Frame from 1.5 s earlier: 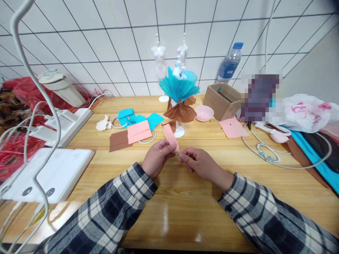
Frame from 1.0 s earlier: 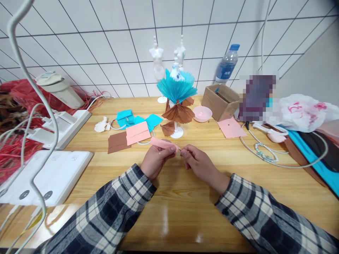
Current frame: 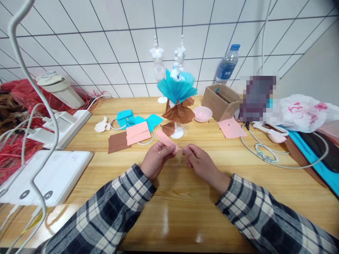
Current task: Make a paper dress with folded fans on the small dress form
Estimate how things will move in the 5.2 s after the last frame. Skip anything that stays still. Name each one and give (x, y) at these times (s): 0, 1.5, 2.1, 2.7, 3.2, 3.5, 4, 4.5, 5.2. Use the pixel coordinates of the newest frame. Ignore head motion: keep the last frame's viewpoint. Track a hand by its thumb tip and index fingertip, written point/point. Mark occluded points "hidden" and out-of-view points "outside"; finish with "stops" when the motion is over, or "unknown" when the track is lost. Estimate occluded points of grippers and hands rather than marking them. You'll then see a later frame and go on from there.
folded pink paper strip: (167, 141) (172, 140) (169, 139) (138, 129) (146, 133) (148, 133) (147, 133) (150, 135) (150, 135)
black thread snips: (182, 150) (181, 156) (180, 154) (200, 141) (208, 139) stops
left hand: (177, 146)/(175, 148) (177, 147)/(176, 150) (177, 146)/(175, 148) (137, 135)/(137, 140) (142, 137)/(143, 135) (145, 137)/(147, 135) (144, 137)/(144, 135) (151, 168)/(154, 148) (152, 143)/(148, 128)
right hand: (183, 149)/(184, 157) (179, 154)/(181, 163) (180, 152)/(182, 161) (198, 143)/(198, 138) (167, 170)/(160, 160) (173, 169)/(172, 151) (163, 191)/(153, 180) (185, 186)/(183, 156) (158, 174)/(160, 150)

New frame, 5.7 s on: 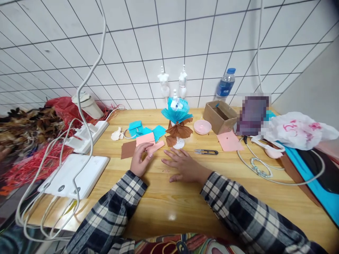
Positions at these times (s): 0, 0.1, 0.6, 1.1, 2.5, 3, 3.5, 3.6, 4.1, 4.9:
brown pleated paper fan: (171, 141) (171, 141) (171, 141) (171, 141) (167, 141) (178, 176) (188, 167) (187, 167) (187, 167) (187, 170)
thin white tape roll: hidden hidden hidden hidden hidden hidden hidden hidden (150, 141) (174, 165)
pink paper sheet: (145, 140) (145, 140) (145, 140) (145, 140) (145, 140) (145, 140) (145, 140) (145, 140) (142, 144) (137, 151)
left hand: (153, 153)/(153, 146) (153, 152)/(154, 145) (152, 151)/(155, 148) (169, 171)/(165, 169) (166, 137)/(162, 138) (173, 171)/(172, 165) (140, 147)/(141, 147) (143, 152)/(146, 151) (144, 138)/(144, 140) (172, 170)/(167, 171)
right hand: (169, 183)/(161, 161) (165, 181)/(160, 162) (166, 169)/(166, 173) (216, 130)/(214, 131) (224, 141)/(222, 139) (179, 171)/(177, 157) (191, 160)/(190, 154) (192, 158)/(190, 153) (192, 159)/(188, 157) (182, 167)/(177, 161)

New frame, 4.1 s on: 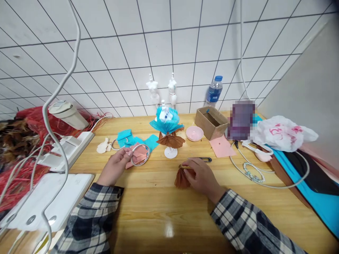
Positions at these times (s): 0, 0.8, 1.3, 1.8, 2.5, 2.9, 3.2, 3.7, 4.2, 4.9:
brown pleated paper fan: (182, 179) (181, 183) (181, 187) (181, 187) (181, 187) (181, 187) (181, 187) (181, 187) (181, 187) hidden
thin white tape roll: (140, 155) (167, 181) (171, 183) (169, 186) (175, 186) (178, 189) (169, 179) (166, 178) (165, 179) (152, 167)
pink paper sheet: (131, 158) (125, 164) stops
left hand: (133, 151)/(133, 153) (164, 186)/(159, 187) (166, 192)/(170, 196) (157, 190)/(164, 194) (164, 191)/(173, 192) (171, 195)/(175, 198) (173, 190)/(176, 192) (172, 186)/(172, 187) (165, 182)/(165, 187) (158, 173)/(161, 166)
right hand: (186, 170)/(182, 167) (176, 181)/(170, 174) (184, 174)/(179, 173) (181, 182)/(175, 181) (185, 176)/(177, 175) (187, 177)/(178, 171) (176, 186)/(176, 176) (178, 181)/(177, 184) (177, 189)/(173, 194) (177, 183)/(182, 184)

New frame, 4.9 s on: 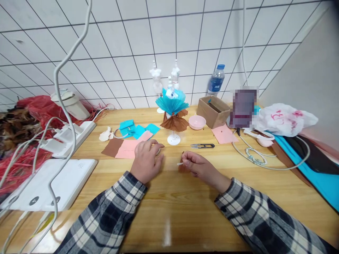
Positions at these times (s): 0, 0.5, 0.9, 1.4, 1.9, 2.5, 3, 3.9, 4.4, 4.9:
small white tape piece: (180, 164) (178, 166) (177, 157) (177, 162) (177, 164) (174, 165) (177, 166) (176, 166) (177, 166) hidden
left hand: (162, 155)/(165, 150) (179, 167)/(178, 172) (174, 164)/(181, 160) (177, 167)/(183, 165) (178, 165)/(178, 168) (173, 166)/(174, 168) (176, 168)/(177, 171) (175, 168)/(177, 169) (175, 170)/(179, 171) (174, 165)/(178, 166)
right hand: (181, 160)/(186, 164) (180, 162)/(183, 166) (182, 163)/(179, 161) (181, 163)/(178, 163) (178, 162)/(177, 166) (176, 167)/(174, 166) (179, 167)/(180, 169) (179, 164)/(178, 167) (179, 166)/(182, 168) (199, 135)/(203, 138)

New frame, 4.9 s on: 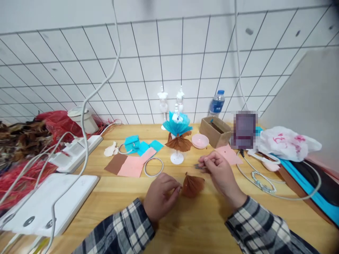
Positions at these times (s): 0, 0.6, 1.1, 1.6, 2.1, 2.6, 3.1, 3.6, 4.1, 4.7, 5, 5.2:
small white tape piece: hidden hidden hidden hidden hidden (182, 173) (184, 178) (187, 183) hidden hidden hidden hidden
left hand: (179, 187)/(183, 189) (182, 183)/(184, 186) (181, 181)/(183, 183) (179, 179)/(183, 180) (180, 179)/(183, 180) (176, 177)/(183, 176) (181, 188)/(189, 188) (182, 193)/(191, 194) (184, 190)/(191, 189) (184, 189)/(189, 189) (182, 192)/(192, 191) (183, 194)/(192, 193)
right hand: (204, 156)/(208, 160) (226, 124)/(222, 122) (229, 122)/(224, 121) (226, 124)/(226, 122) (230, 122)/(227, 118) (233, 135)/(228, 132) (187, 182)/(182, 179) (189, 183)/(183, 177) (204, 157)/(202, 156) (230, 132)/(227, 127) (196, 179)/(189, 178) (190, 189)/(187, 185)

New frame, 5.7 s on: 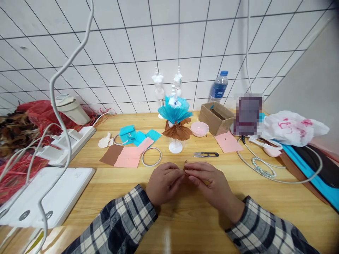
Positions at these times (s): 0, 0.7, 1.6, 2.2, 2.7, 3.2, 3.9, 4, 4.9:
brown pleated paper fan: (192, 173) (192, 173) (186, 183) (182, 188) (181, 187) (183, 190) (187, 203) (186, 206) (188, 181)
left hand: (183, 178)/(188, 177) (186, 179)/(183, 176) (186, 174)/(186, 174) (185, 174)/(183, 177) (184, 171)/(186, 173) (186, 176)/(187, 177) (188, 191)/(191, 190) (188, 192)/(192, 190) (188, 177)/(188, 176)
right hand: (189, 177)/(183, 173) (199, 165)/(193, 155) (192, 172)/(206, 146) (191, 178)/(183, 170) (191, 179)/(180, 170) (195, 173)/(185, 167) (188, 186)/(187, 187) (188, 187)/(188, 187) (189, 173)/(189, 171)

